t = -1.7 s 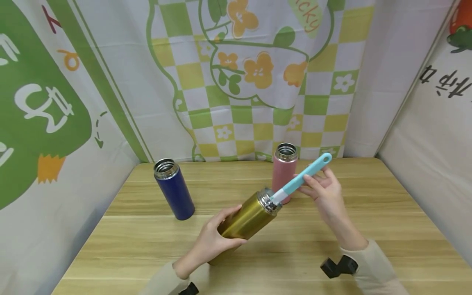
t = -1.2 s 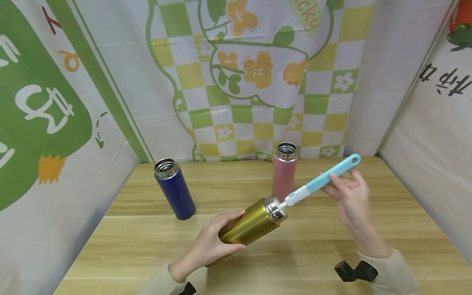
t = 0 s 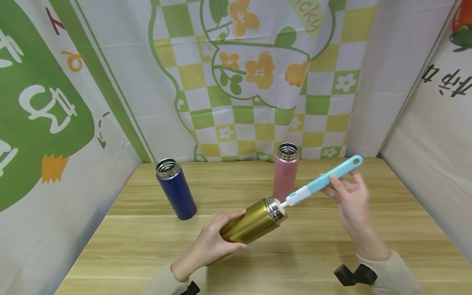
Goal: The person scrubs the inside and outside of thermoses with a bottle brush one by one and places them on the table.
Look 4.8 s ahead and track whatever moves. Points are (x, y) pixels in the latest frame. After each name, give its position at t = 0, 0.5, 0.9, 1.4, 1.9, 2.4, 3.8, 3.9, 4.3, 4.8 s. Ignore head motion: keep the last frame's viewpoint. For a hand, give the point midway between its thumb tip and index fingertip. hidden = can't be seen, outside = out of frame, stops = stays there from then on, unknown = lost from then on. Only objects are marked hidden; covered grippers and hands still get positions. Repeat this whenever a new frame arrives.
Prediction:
bottle brush with blue handle and yellow sponge: (300, 194) (283, 203) (282, 203) (290, 201) (304, 198) (313, 195) (299, 199) (298, 200) (284, 209) (282, 211)
right hand: (323, 172) (299, 185) (298, 186) (315, 178) (329, 175) (338, 173) (321, 178) (320, 179) (309, 188) (298, 196)

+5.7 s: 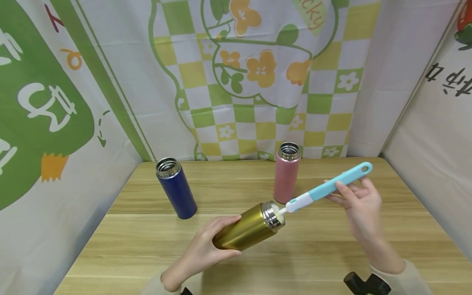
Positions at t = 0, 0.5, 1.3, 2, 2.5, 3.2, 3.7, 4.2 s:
gold thermos: (239, 233) (238, 233) (239, 233) (249, 232) (247, 231) (243, 233) (239, 236) (234, 237)
bottle brush with blue handle and yellow sponge: (303, 200) (309, 197) (302, 199) (284, 209) (283, 209) (303, 199) (314, 197) (320, 193)
right hand: (331, 179) (336, 176) (327, 178) (304, 190) (303, 191) (329, 176) (341, 175) (347, 174)

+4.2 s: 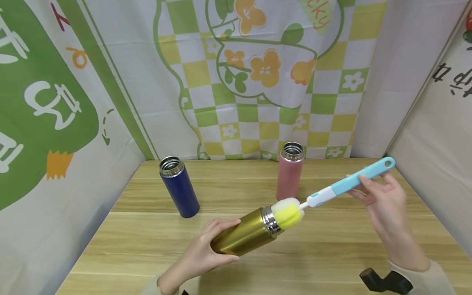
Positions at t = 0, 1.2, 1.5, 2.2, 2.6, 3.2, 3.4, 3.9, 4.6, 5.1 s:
gold thermos: (237, 237) (227, 234) (228, 233) (234, 234) (236, 234) (234, 232) (233, 230) (228, 225) (232, 231) (229, 227)
bottle brush with blue handle and yellow sponge: (324, 194) (348, 185) (348, 183) (332, 184) (330, 182) (328, 185) (331, 187) (333, 195) (339, 185) (341, 187)
left hand: (233, 238) (223, 236) (223, 235) (230, 236) (230, 236) (231, 233) (229, 230) (224, 225) (225, 224) (218, 210)
right hand: (352, 175) (379, 167) (379, 167) (362, 166) (363, 167) (359, 171) (360, 172) (359, 174) (369, 173) (372, 175)

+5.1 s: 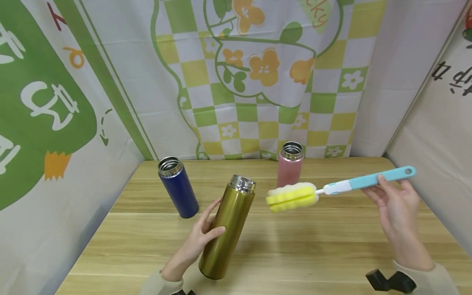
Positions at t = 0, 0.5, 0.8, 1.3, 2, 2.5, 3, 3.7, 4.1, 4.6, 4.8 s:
gold thermos: (228, 227) (231, 229) (235, 227) (244, 227) (250, 225) (244, 210) (241, 205) (246, 219) (247, 225) stops
bottle brush with blue handle and yellow sponge: (341, 187) (341, 184) (338, 181) (326, 166) (315, 159) (308, 174) (302, 197) (306, 177) (314, 165) (330, 160) (336, 160)
left hand: (217, 211) (218, 208) (224, 208) (232, 207) (235, 205) (227, 192) (225, 189) (231, 199) (233, 204) stops
right hand: (371, 175) (371, 174) (368, 167) (356, 146) (343, 137) (332, 148) (317, 161) (328, 150) (342, 144) (360, 145) (366, 147)

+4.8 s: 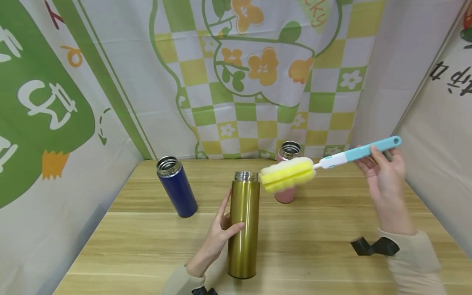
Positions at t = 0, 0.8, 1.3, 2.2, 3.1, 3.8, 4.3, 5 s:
bottle brush with blue handle and yellow sponge: (335, 160) (330, 163) (325, 158) (305, 190) (301, 180) (310, 159) (328, 160) (329, 162)
right hand: (364, 146) (361, 147) (356, 141) (324, 156) (319, 142) (337, 129) (354, 132) (356, 134)

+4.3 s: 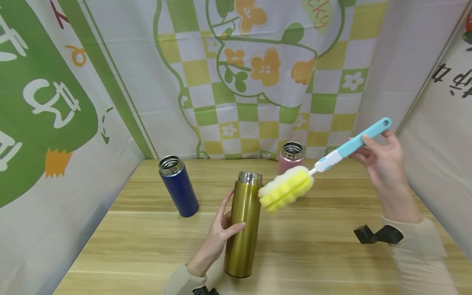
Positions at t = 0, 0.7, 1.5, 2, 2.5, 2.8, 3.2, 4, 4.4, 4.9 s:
bottle brush with blue handle and yellow sponge: (330, 161) (331, 163) (320, 160) (304, 188) (297, 205) (296, 203) (303, 187) (313, 166) (322, 160) (323, 163)
right hand: (356, 133) (358, 135) (347, 129) (319, 150) (305, 162) (305, 161) (318, 149) (338, 139) (349, 139) (350, 140)

